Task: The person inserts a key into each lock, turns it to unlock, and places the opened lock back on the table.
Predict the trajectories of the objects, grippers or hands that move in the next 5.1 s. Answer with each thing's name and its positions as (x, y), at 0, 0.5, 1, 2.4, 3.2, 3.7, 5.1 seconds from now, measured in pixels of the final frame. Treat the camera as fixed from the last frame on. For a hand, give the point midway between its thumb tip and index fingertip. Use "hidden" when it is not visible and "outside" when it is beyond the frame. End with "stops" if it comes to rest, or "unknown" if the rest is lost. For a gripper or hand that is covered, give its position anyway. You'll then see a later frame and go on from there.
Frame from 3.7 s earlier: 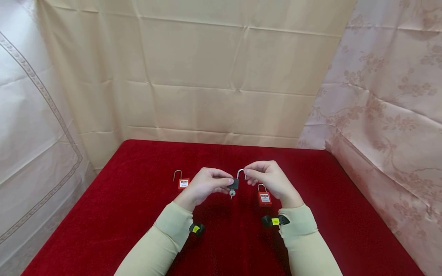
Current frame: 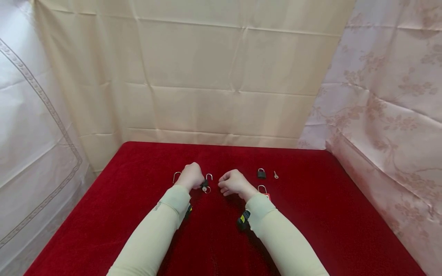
left hand: (201, 181) (201, 180) (205, 175) (221, 166) (232, 175) (239, 183) unknown
right hand: (219, 184) (219, 185) (222, 179) (271, 166) (275, 172) (280, 180) unknown

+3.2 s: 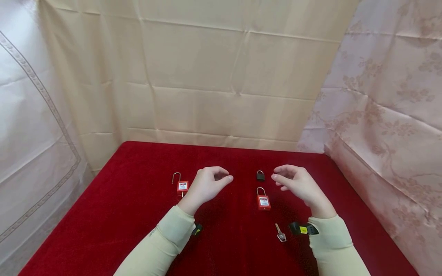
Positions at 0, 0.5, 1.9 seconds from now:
left hand: (232, 177) (238, 185) unknown
right hand: (274, 175) (279, 182) unknown

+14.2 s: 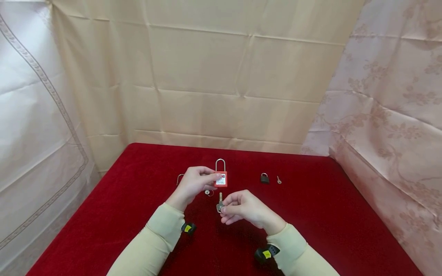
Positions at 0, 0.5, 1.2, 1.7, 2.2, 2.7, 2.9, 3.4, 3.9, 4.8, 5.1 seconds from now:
large silver key with ring: (220, 204) (222, 201) (223, 200) (223, 199) (223, 199) stops
right hand: (222, 211) (223, 208) (224, 206) (224, 205) (224, 203) (224, 202) (225, 201) (226, 198) (227, 196) (235, 190) (230, 197)

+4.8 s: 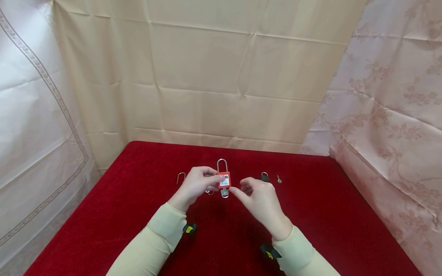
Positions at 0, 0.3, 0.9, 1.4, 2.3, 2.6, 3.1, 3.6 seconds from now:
right hand: (235, 189) (230, 195) (228, 199) (228, 196) (227, 195) (228, 192) (244, 172) (251, 157)

